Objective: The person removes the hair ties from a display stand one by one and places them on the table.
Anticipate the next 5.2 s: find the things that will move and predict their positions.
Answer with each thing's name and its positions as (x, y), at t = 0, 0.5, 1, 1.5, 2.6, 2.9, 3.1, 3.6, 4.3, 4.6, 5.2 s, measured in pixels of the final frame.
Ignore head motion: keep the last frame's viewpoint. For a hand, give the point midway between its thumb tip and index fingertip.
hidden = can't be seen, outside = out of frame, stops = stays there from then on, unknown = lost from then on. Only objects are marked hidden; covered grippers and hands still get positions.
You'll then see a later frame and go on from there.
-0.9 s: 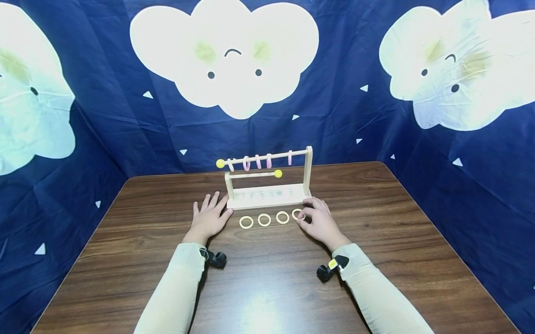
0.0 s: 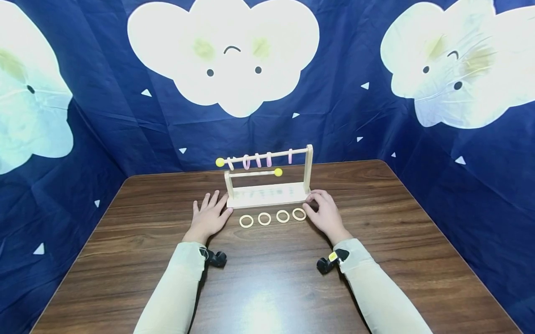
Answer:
pale peach hair tie: (231, 163) (231, 163) (231, 163) (231, 163) (230, 164) (230, 164) (228, 164) (225, 164) (219, 164) (217, 163) (211, 161)
right hand: (299, 203) (301, 188) unknown

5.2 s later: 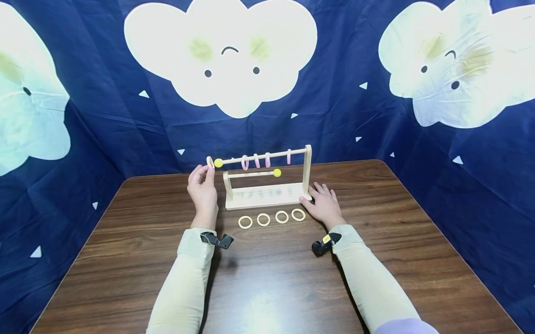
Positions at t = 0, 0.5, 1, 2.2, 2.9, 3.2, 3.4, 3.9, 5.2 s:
pale peach hair tie: (210, 162) (206, 171) (212, 191) (223, 226) (222, 235) (222, 239) stops
left hand: (203, 167) (200, 177) (203, 196) (216, 233) (216, 244) (216, 249) (216, 249) (217, 239) (232, 172)

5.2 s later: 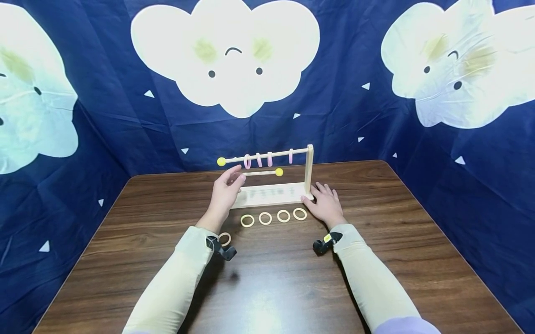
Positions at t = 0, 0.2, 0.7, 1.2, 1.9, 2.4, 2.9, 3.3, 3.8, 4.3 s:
pink hair tie: (247, 161) (247, 161) (248, 161) (246, 162) (234, 163) (227, 164) (224, 164) (222, 163) (213, 163) (214, 167)
left hand: (234, 171) (236, 169) (239, 166) (239, 165) (228, 166) (222, 169) (216, 168) (211, 167) (208, 167) (207, 170)

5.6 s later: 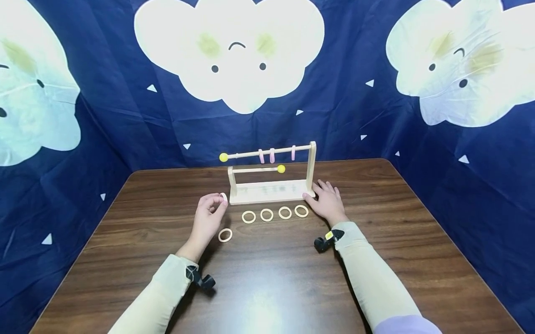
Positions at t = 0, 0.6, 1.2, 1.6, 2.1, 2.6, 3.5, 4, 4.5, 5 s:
pink hair tie: (224, 199) (234, 209) (243, 222) (247, 230) (247, 231) stops
left hand: (217, 204) (228, 216) (238, 231) (241, 238) (241, 240) (242, 242) (244, 225) (246, 184) (249, 168) (253, 162)

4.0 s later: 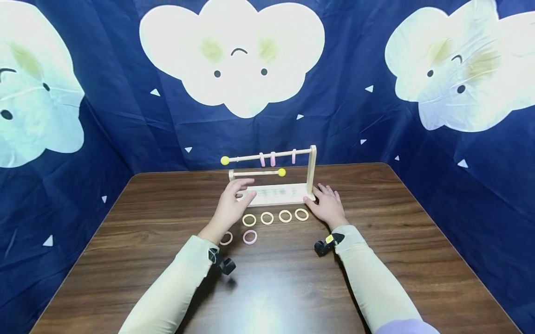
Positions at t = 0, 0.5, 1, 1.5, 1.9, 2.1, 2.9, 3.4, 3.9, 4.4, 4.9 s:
pink hair tie: (262, 160) (262, 160) (262, 160) (263, 160) (259, 160) (253, 160) (238, 161) (228, 161) (225, 162) (222, 161) (216, 162)
left hand: (247, 186) (250, 170) (254, 165) (257, 165) (253, 165) (248, 165) (232, 164) (223, 165) (215, 165) (211, 164) (210, 166)

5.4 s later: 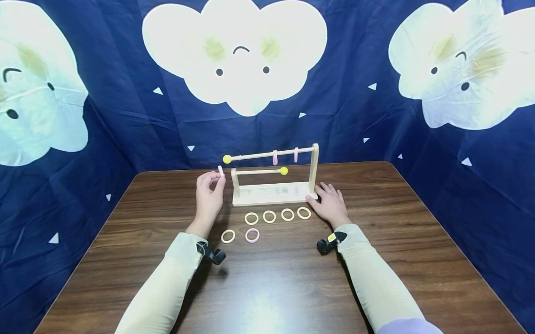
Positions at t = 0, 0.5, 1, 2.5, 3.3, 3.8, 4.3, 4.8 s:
pink hair tie: (222, 173) (234, 186) (242, 199) (272, 229) stops
left hand: (216, 178) (227, 191) (238, 204) (264, 239) (265, 225) (263, 181) (267, 166) (269, 165)

